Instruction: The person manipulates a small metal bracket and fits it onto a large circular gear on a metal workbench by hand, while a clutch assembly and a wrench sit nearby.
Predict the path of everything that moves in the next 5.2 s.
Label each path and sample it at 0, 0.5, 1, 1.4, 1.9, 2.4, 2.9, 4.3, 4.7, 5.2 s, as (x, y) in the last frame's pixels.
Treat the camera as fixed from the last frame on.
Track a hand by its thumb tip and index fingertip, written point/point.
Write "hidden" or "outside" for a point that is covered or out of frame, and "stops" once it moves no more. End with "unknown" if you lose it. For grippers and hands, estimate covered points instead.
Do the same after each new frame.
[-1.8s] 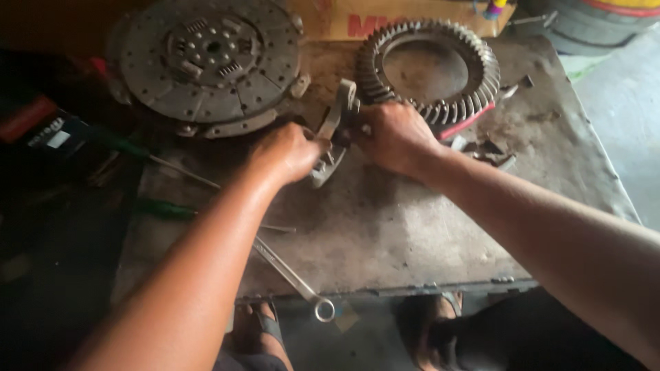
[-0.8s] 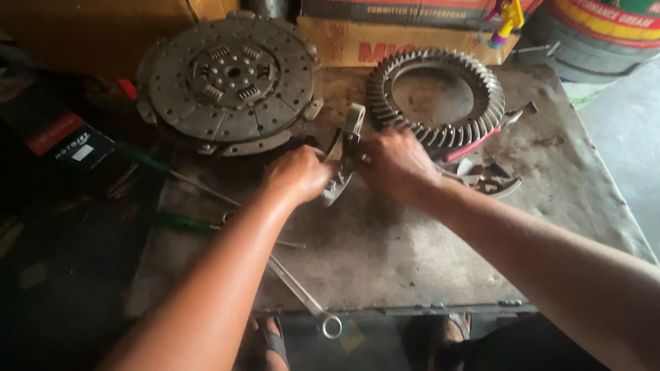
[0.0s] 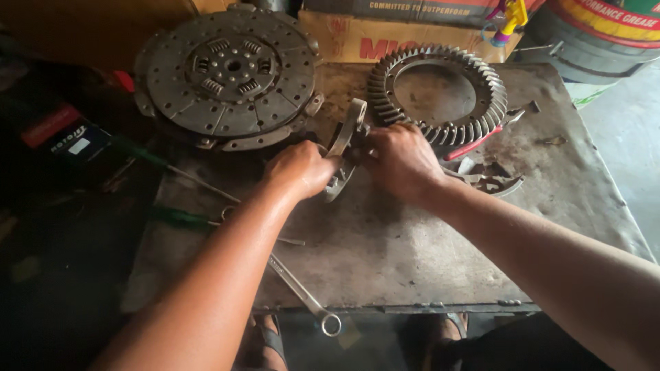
small dark piece of sandpaper: (361, 144) (364, 137) (365, 137) (357, 146) (356, 147) (360, 143) (360, 143) (358, 145) (365, 126) (362, 140)
left hand: (341, 158)/(317, 166) (341, 160)/(318, 166) (339, 160)/(318, 166) (340, 159)/(330, 161) (340, 159)/(331, 169) (340, 158)/(323, 163) (343, 159)/(327, 164) (346, 157)/(318, 162) (338, 158)/(322, 159) (344, 160)/(316, 167)
right hand: (355, 155)/(363, 152) (363, 147)/(360, 142) (363, 147)/(362, 139) (354, 155)/(360, 152) (355, 155)/(352, 153) (354, 155)/(357, 149) (358, 156)/(352, 153) (358, 157)/(358, 152) (362, 137)/(365, 134) (358, 152)/(358, 145)

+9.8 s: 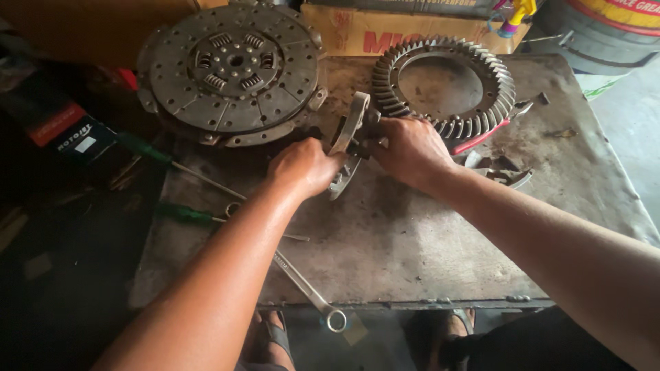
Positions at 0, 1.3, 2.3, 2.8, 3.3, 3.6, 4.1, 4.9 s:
left hand: (347, 156)/(322, 163) (346, 155)/(324, 159) (351, 156)/(322, 164) (351, 157)/(322, 164) (346, 158)/(331, 161) (345, 159)/(330, 161) (348, 160)/(336, 158) (348, 160)/(336, 163)
right hand: (367, 146)/(365, 137) (367, 141)/(368, 133) (366, 149)/(364, 143) (365, 149)/(363, 140) (363, 155)/(367, 151) (359, 151)/(367, 146) stops

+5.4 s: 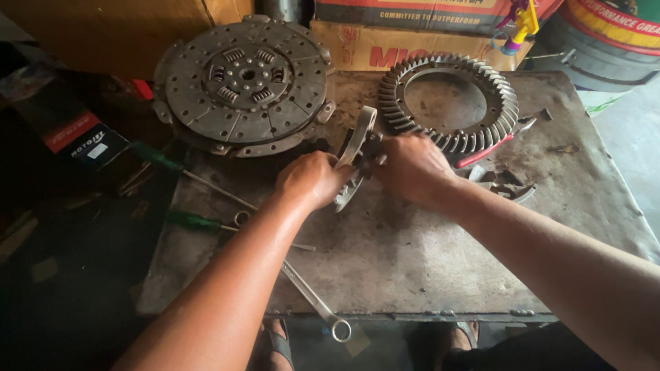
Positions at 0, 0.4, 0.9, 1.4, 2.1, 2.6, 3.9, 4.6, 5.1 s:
small dark piece of sandpaper: (370, 151) (373, 150) (376, 150) (372, 151) (377, 144) (377, 144) (363, 163) stops
left hand: (354, 168)/(340, 170) (355, 167)/(341, 167) (358, 168)/(341, 164) (356, 168)/(343, 168) (351, 170)/(337, 171) (351, 170)/(334, 168) (349, 165)/(339, 179) (340, 158)/(332, 174) (340, 158)/(332, 174)
right hand: (370, 165)/(371, 162) (371, 166)/(372, 158) (370, 166)/(378, 161) (369, 166)/(368, 158) (372, 158)/(373, 148) (372, 161)/(370, 155) (361, 179)/(358, 172) (360, 184)/(359, 178) (362, 184)/(363, 176)

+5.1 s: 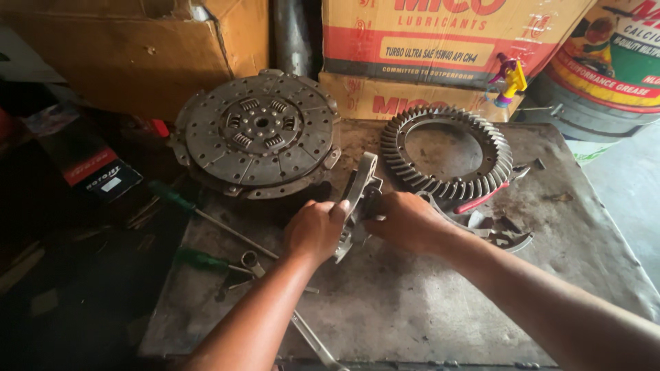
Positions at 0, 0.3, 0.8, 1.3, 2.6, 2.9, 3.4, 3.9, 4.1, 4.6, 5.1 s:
right hand: (366, 226)/(366, 217) (372, 223)/(375, 215) (363, 227)/(363, 218) (363, 229)/(363, 220) (359, 217)/(364, 210) stops

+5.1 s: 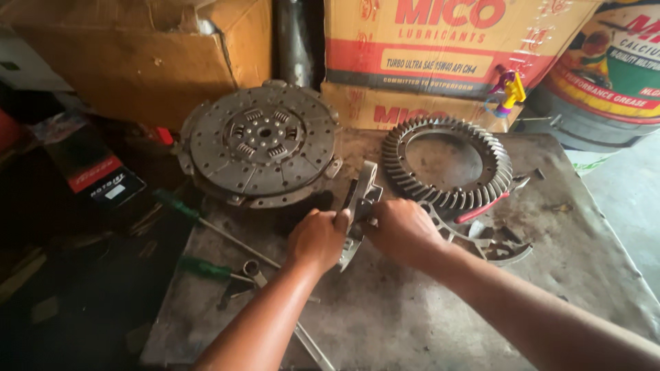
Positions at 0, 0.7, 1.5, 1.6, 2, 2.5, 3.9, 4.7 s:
small dark piece of sandpaper: (364, 214) (364, 214) (368, 215) (364, 217) (362, 217) (362, 218) (371, 254) (374, 263)
right hand: (362, 224)/(364, 222) (361, 225)/(370, 226) (364, 229)/(373, 228) (362, 226)/(365, 224) (360, 226)/(371, 228) (360, 230)/(374, 232) (368, 260)/(356, 251) (372, 266)/(360, 259)

